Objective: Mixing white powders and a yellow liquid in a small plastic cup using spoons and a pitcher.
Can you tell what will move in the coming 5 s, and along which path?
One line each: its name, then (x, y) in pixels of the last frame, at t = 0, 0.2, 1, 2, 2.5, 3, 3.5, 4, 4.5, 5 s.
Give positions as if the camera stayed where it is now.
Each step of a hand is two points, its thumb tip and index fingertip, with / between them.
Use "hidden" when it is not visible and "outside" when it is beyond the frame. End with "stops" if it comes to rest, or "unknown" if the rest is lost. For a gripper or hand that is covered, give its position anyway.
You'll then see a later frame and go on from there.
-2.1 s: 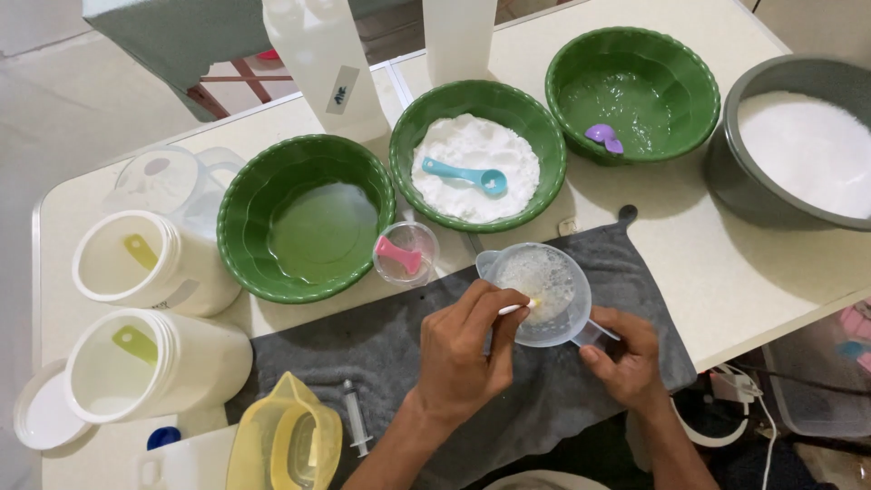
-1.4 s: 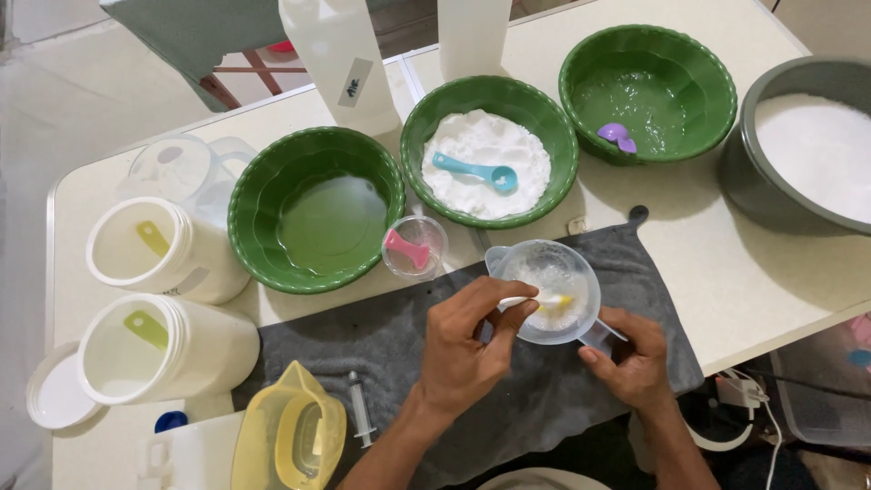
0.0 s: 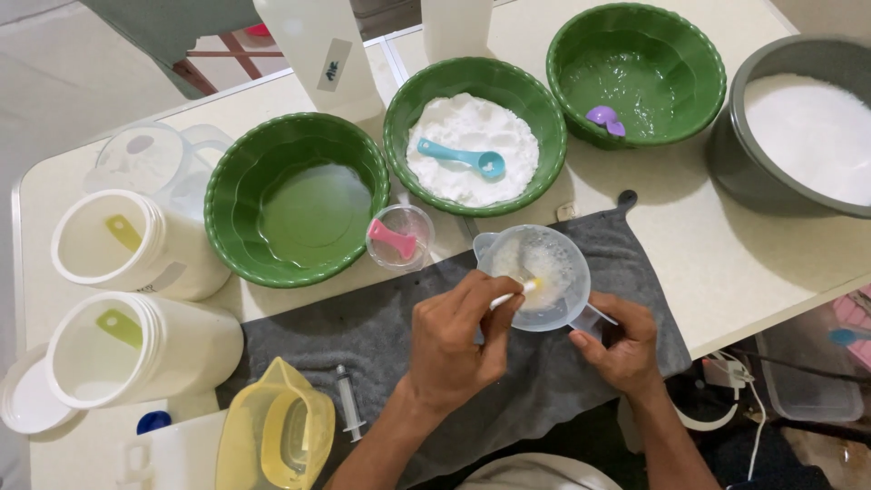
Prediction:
small white stirrer with yellow tip: (514, 294) (506, 288) (514, 275) (528, 291) (526, 294) (506, 286) (497, 278) (500, 273) (512, 278) (515, 287)
left hand: (517, 296)/(518, 294) (508, 290)/(508, 288) (504, 287)/(505, 281) (515, 294)/(515, 287) (512, 294)/(513, 286) (504, 291)/(505, 285) (498, 286)/(499, 281) stops

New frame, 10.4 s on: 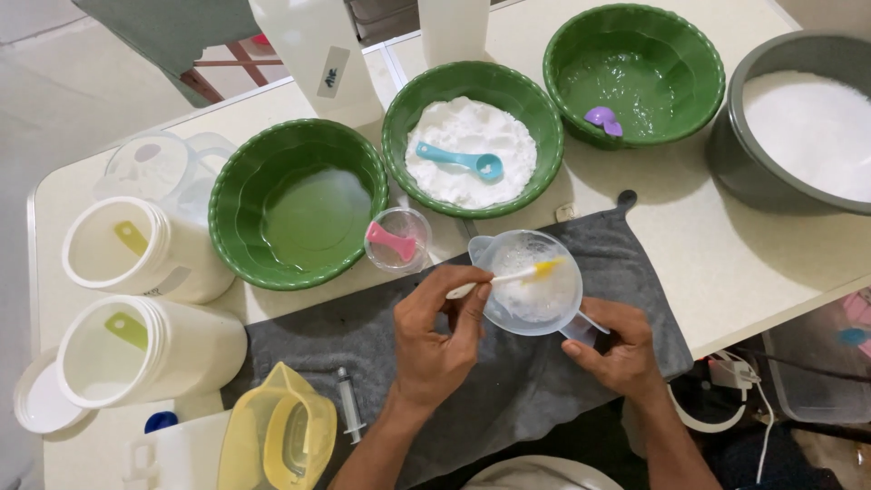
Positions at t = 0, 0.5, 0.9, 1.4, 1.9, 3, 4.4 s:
small white stirrer with yellow tip: (505, 279) (507, 285) (486, 284) (484, 275) (491, 273) (487, 275) (513, 387)
clear plastic measuring cup with handle: (529, 282) (530, 281) (529, 282) (531, 279) (531, 280) (531, 278) (538, 332)
left hand: (485, 287)/(490, 280) (484, 288)/(489, 283) (481, 286)/(487, 283) (479, 284)/(484, 278) (477, 283)/(482, 278) (476, 283)/(483, 277) (505, 392)/(510, 387)
right hand: (565, 343)/(569, 310) (566, 342)/(571, 308) (565, 342)/(568, 308) (570, 343)/(572, 307) (569, 343)/(569, 307) (562, 340)/(568, 313) (588, 379)/(588, 384)

